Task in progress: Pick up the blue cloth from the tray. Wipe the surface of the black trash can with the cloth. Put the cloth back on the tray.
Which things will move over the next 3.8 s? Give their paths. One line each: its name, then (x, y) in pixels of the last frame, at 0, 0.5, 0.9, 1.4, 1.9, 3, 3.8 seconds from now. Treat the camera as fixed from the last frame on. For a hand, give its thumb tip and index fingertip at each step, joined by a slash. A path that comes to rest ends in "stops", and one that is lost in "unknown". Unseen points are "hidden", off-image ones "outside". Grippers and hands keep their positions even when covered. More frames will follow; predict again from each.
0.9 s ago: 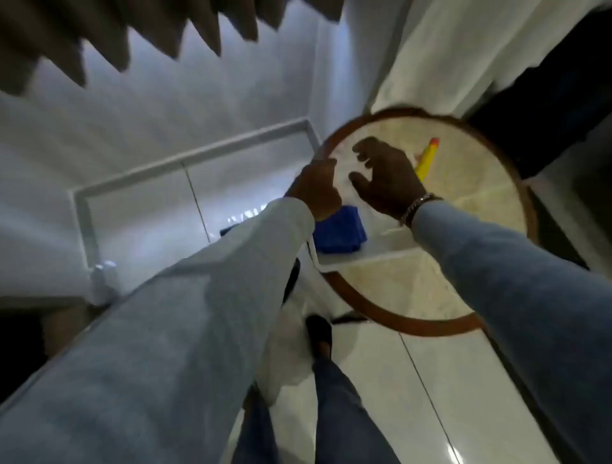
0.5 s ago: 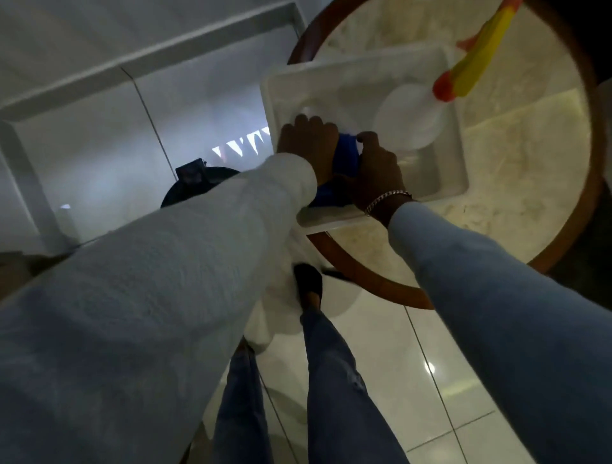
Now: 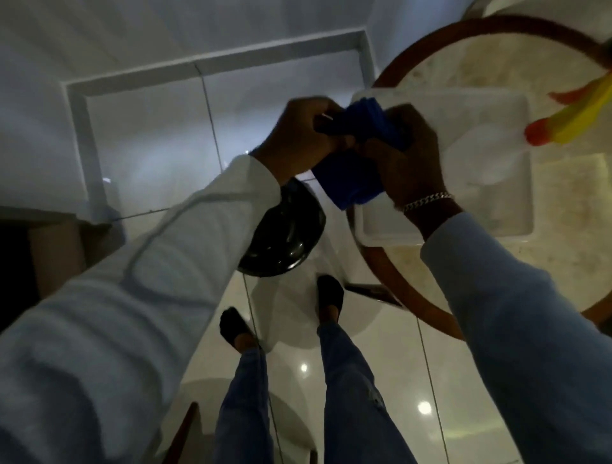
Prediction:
blue cloth: (354, 153) (245, 179) (236, 201) (259, 209) (266, 211) (282, 204) (258, 261)
left hand: (353, 138)/(346, 119) (252, 252)/(216, 199) (252, 256)/(225, 202) (250, 256)/(223, 202) (251, 256)/(225, 202) (253, 256)/(227, 201) (255, 228)/(242, 211)
right hand: (360, 142)/(373, 127) (252, 179)/(253, 157) (238, 217)/(238, 188) (257, 225)/(259, 201) (263, 224)/(265, 202) (281, 212)/(290, 188) (248, 267)/(272, 246)

